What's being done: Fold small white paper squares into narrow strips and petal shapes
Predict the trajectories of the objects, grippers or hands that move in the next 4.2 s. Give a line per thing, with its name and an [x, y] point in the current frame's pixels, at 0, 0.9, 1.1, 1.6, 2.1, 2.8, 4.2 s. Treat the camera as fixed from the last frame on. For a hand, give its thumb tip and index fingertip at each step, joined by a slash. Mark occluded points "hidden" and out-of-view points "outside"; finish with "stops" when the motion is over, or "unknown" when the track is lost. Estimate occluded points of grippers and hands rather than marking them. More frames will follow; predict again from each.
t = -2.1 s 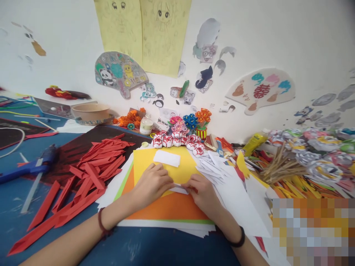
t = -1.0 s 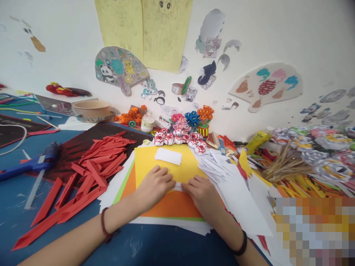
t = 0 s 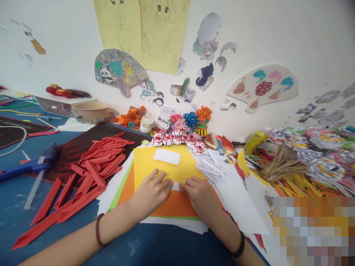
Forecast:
left hand: [168, 187]/[170, 187] [171, 181]/[168, 183] [172, 179]/[170, 181] [169, 176]/[170, 180] [169, 179]/[171, 183] [169, 185]/[169, 186] [166, 186]/[173, 185]
right hand: [183, 185]/[184, 192] [185, 184]/[181, 187] [185, 183]/[181, 185] [185, 181]/[182, 185] [185, 183]/[182, 188] stops

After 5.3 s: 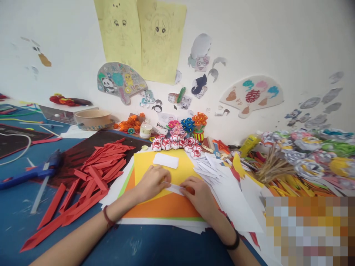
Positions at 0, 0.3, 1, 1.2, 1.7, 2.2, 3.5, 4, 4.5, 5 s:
narrow folded white paper strip: [175, 189] [176, 189] [177, 186] [180, 192] [178, 189] [217, 166] hidden hidden hidden hidden
small creased white paper piece: [166, 160] [166, 160] [166, 160] [166, 160] [166, 160] [169, 162] [176, 162] [169, 177] [168, 181] [169, 186]
left hand: [169, 183]/[168, 182] [171, 183]/[168, 187] [174, 185]/[169, 187] [175, 188]/[172, 194] [174, 187]/[172, 196] [168, 167]/[165, 168] [174, 172]/[178, 166] [175, 166]/[176, 169] stops
right hand: [182, 188]/[180, 189] [184, 186]/[182, 190] [184, 187]/[183, 191] [190, 190]/[187, 197] [183, 189]/[181, 195] [220, 171]/[214, 164] [180, 163]/[177, 169] [176, 167]/[175, 171] [177, 168]/[175, 175] [176, 170]/[175, 179]

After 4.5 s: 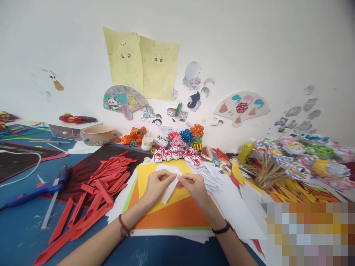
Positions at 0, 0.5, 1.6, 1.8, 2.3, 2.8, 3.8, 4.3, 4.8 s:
small creased white paper piece: [171, 189] [172, 194] [180, 195] [181, 196] [183, 189] [189, 181] [178, 176] [178, 184] [178, 188]
left hand: [176, 175]/[175, 180] [177, 175]/[177, 180] [180, 179]/[174, 191] [181, 180]/[174, 192] [182, 185]/[174, 195] [185, 188]/[180, 199] [177, 175]/[175, 177] [173, 173]/[173, 177] [175, 179]/[179, 174]
right hand: [178, 176]/[177, 184] [177, 179]/[177, 187] [182, 179]/[183, 186] [183, 178]/[184, 185] [187, 174]/[188, 180] [195, 169]/[195, 174] [175, 183]/[176, 177] [178, 178]/[175, 176] [177, 178]/[176, 180]

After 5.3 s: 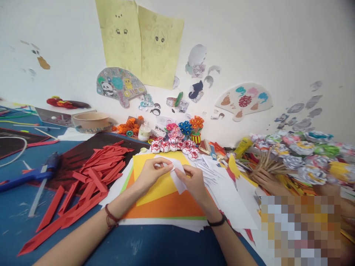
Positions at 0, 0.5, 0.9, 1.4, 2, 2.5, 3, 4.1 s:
small creased white paper piece: [179, 178] [179, 181] [178, 182] [180, 183] [181, 182] [181, 184] [182, 186] [182, 157]
left hand: [173, 166]/[172, 166] [174, 167]/[171, 167] [174, 167]/[170, 168] [172, 166]/[171, 169] [176, 170]/[169, 182] [175, 172]/[168, 182] [174, 169]/[169, 177] [178, 172]/[176, 174]

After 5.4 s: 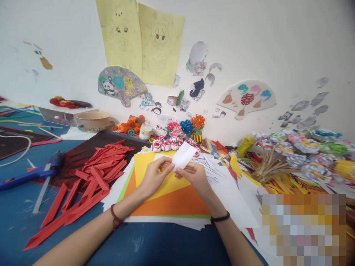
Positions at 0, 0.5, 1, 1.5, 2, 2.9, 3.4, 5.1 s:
small creased white paper piece: [184, 156] [185, 159] [187, 161] [189, 161] [189, 159] [187, 165] [173, 179] [178, 180]
left hand: [175, 165]/[175, 164] [174, 164]/[173, 171] [175, 166]/[176, 173] [177, 169]/[175, 178] [177, 172]/[176, 179] [178, 174]/[174, 181] [170, 165]/[171, 167] [174, 167]/[173, 170]
right hand: [177, 170]/[175, 166] [176, 171]/[174, 171] [178, 169]/[177, 170] [178, 170]/[180, 171] [181, 167]/[182, 169] [187, 160]/[185, 160] [172, 172]/[172, 178] [175, 172]/[176, 180]

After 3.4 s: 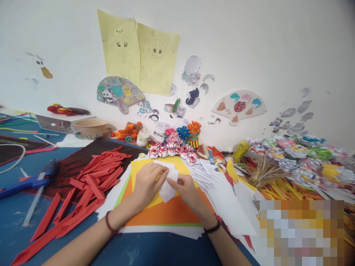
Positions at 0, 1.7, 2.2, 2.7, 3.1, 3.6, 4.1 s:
small creased white paper piece: [169, 185] [175, 187] [176, 188] [178, 186] [179, 186] [174, 174] [176, 166]
left hand: [166, 172]/[167, 174] [170, 174]/[169, 177] [169, 173]/[169, 176] [171, 175]/[168, 182] [171, 176]/[168, 184] [167, 169]/[165, 172] [175, 177]/[170, 181]
right hand: [169, 178]/[169, 185] [172, 179]/[172, 187] [171, 181]/[176, 190] [173, 179]/[173, 184] [174, 178]/[175, 183] [176, 173]/[177, 170] [177, 171]/[177, 178]

